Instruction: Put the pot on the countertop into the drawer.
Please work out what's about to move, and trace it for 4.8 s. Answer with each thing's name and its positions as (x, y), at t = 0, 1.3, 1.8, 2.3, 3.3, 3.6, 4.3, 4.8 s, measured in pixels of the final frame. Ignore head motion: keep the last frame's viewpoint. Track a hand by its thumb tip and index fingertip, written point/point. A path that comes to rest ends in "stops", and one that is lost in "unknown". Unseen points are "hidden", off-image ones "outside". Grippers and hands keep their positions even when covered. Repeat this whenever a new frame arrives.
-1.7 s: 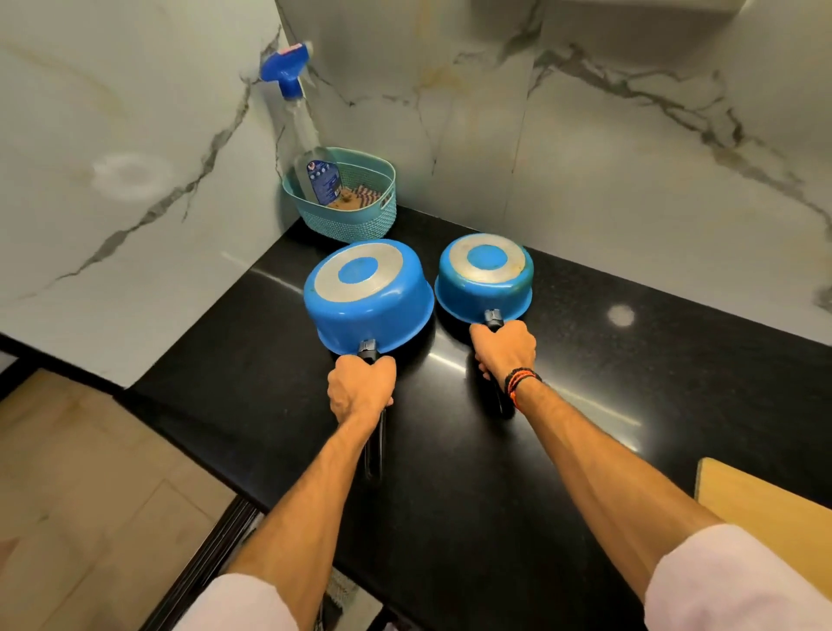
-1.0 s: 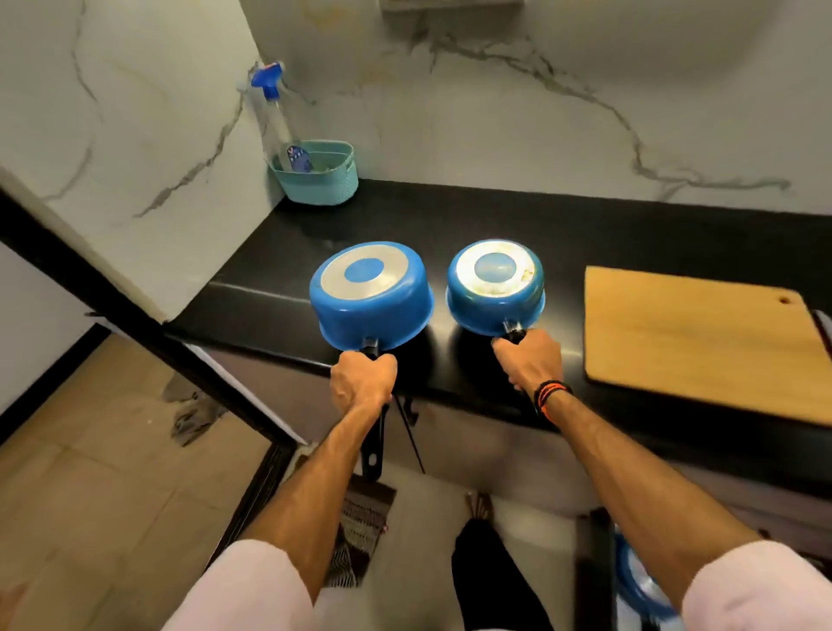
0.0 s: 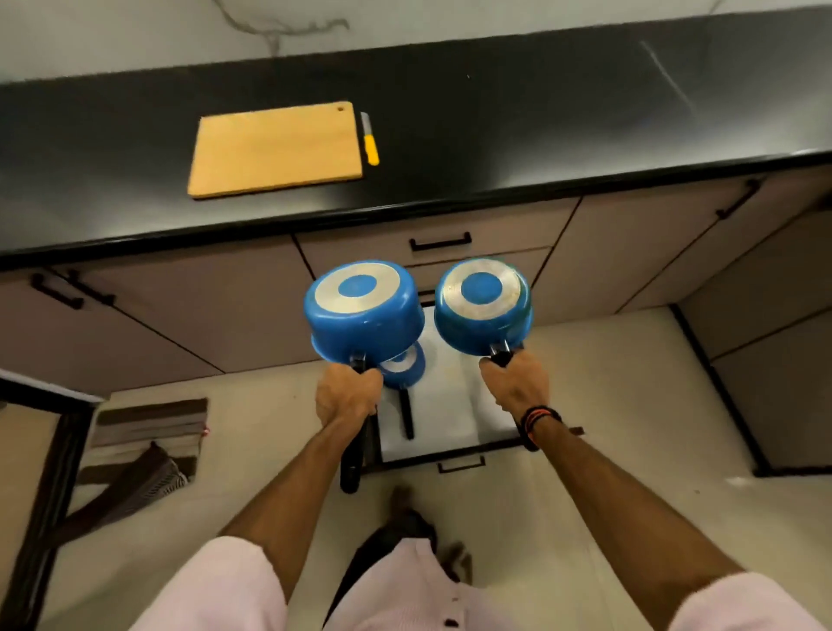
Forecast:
large blue saucepan: (364, 312) (449, 343) (451, 339) (452, 346) stops
small blue saucepan: (482, 306) (494, 368) (492, 372) stops
left hand: (373, 374)/(371, 386) (457, 372)/(450, 374) (462, 368)/(456, 370) (462, 388)/(453, 387) (460, 410)/(444, 404) (460, 411)/(443, 405) (465, 439)/(443, 436) (455, 495)/(442, 439)
right hand: (485, 361)/(492, 376) (493, 393)/(496, 400) (492, 399)/(495, 407) (493, 402)/(495, 407) (489, 406)/(505, 401) (487, 413)/(507, 399) (492, 438)/(503, 435) (501, 490)/(504, 430)

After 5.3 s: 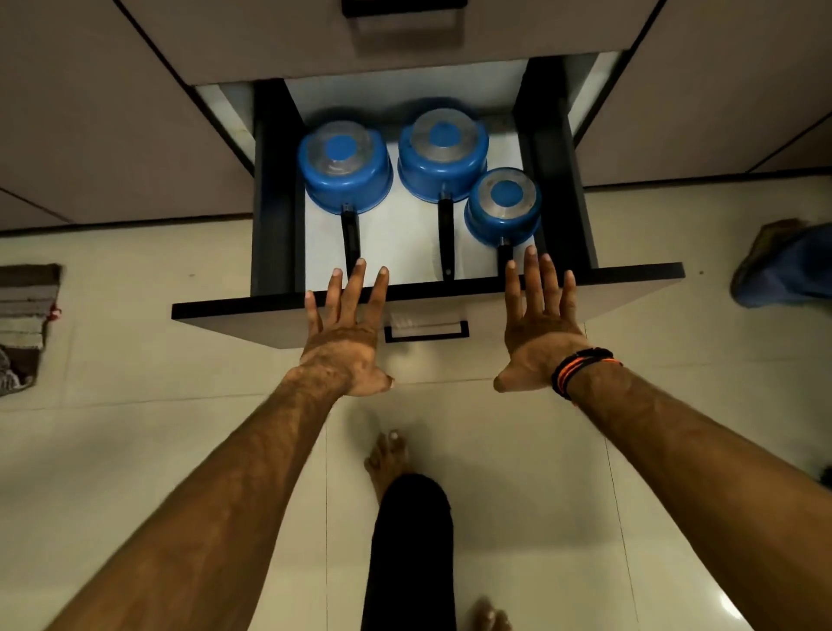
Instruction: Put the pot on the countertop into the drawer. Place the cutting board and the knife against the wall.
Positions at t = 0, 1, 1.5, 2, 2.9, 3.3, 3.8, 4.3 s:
deep kitchen drawer with black handle: (419, 215) (412, 140) (412, 125) (411, 122) (402, 121) (402, 121) hidden hidden
left hand: (396, 384)/(381, 268) (395, 127)/(328, 87) (386, 83)/(381, 62) (378, 75)/(375, 62) unknown
right hand: (489, 375)/(522, 260) (495, 111)/(513, 75) (482, 99)/(482, 70) (473, 87)/(475, 66) unknown

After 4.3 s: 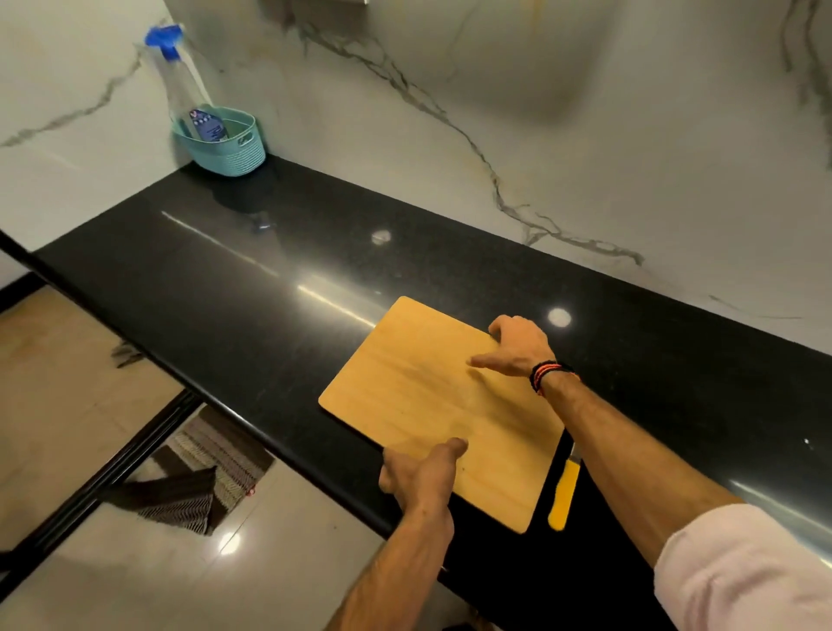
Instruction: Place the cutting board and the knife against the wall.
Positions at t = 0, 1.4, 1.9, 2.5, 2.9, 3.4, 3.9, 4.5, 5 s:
wooden cutting board: (445, 407) (520, 235) (558, 169) (559, 159) stops
knife with yellow handle: (571, 468) (571, 468) (571, 468) (571, 468) (571, 468) (571, 468) (571, 468) (578, 452) (634, 338)
left hand: (461, 441)/(416, 442) (466, 224)/(465, 218) (503, 170)/(497, 160) (504, 163)/(497, 153) (503, 167)/(495, 157) (489, 224)/(468, 219) (467, 386)/(459, 354) (466, 378)/(457, 357) (508, 321)/(497, 290)
right hand: (464, 358)/(491, 336) (575, 258)/(593, 247) (602, 205)/(631, 196) (600, 197)/(626, 191) (599, 199)/(623, 199) (590, 262)/(621, 263) (554, 452)/(597, 459) (569, 458)/(575, 465) (641, 357)/(637, 347)

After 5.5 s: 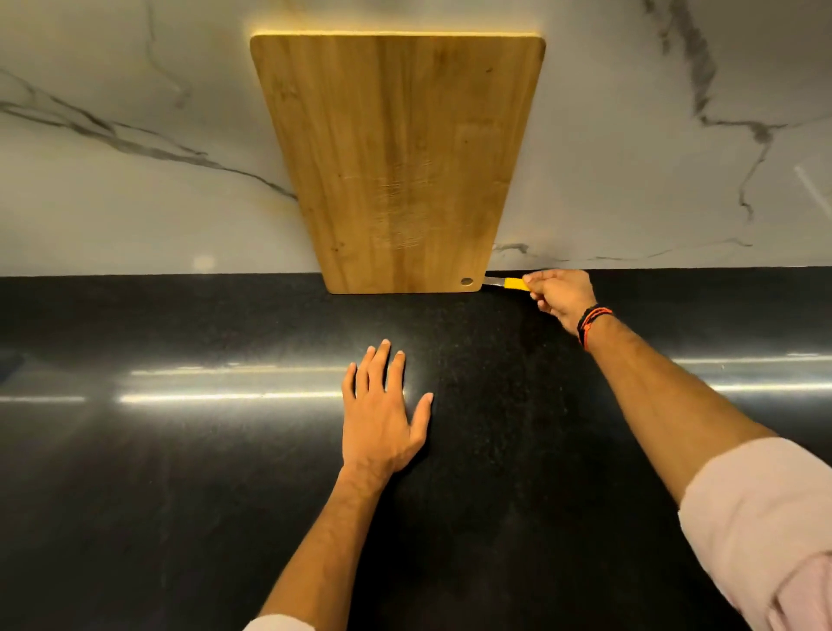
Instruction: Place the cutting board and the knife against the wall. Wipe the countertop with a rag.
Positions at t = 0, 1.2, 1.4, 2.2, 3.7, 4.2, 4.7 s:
left hand: (427, 395)/(398, 355) (425, 395)/(394, 356) (384, 408)/(352, 372) outside outside outside outside
right hand: (524, 281)/(527, 280) (497, 373)/(511, 336) (489, 390)/(501, 353) outside outside outside outside

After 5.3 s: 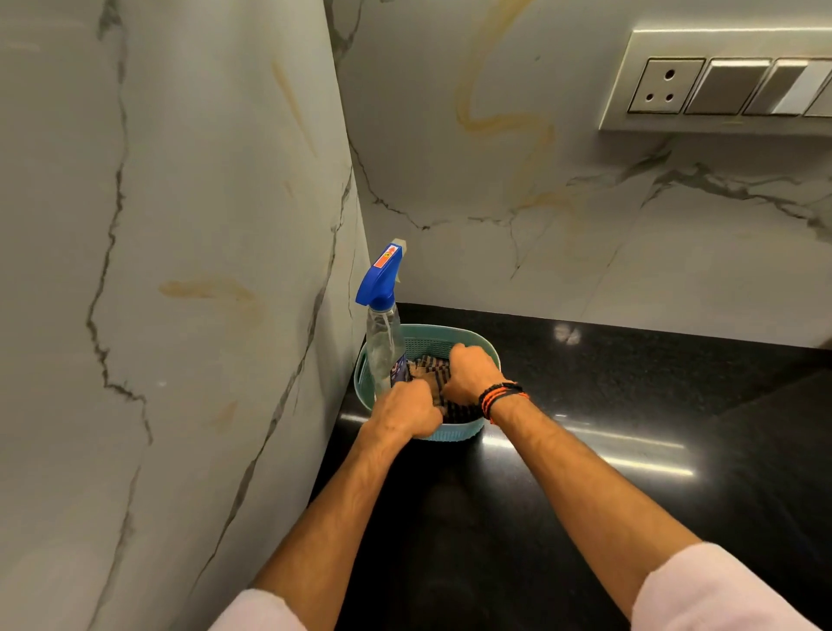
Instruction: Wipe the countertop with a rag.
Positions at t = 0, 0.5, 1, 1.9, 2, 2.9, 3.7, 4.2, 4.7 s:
clear spray bottle with blue nozzle: (385, 329) (385, 329) (385, 329) (385, 329) (385, 329) (430, 296) (465, 386) (452, 395) (464, 410)
brown checkered rag: (435, 381) (424, 373) (442, 377) (408, 447) (402, 445) (376, 419) (372, 262) (374, 270) (379, 268)
left hand: (442, 409)/(426, 407) (440, 411)/(426, 412) (447, 400)/(434, 394) (402, 436)/(410, 418) (394, 435)/(402, 417) (370, 409)/(381, 394) (356, 253)/(388, 246) (335, 245)/(397, 252) (335, 242)/(387, 250)
right hand: (445, 377)/(456, 357) (435, 380)/(449, 375) (447, 370)/(452, 366) (419, 412)/(423, 381) (407, 402)/(422, 375) (405, 244)/(416, 236) (409, 316)/(407, 306) (380, 285)/(412, 322) (399, 320)/(417, 346)

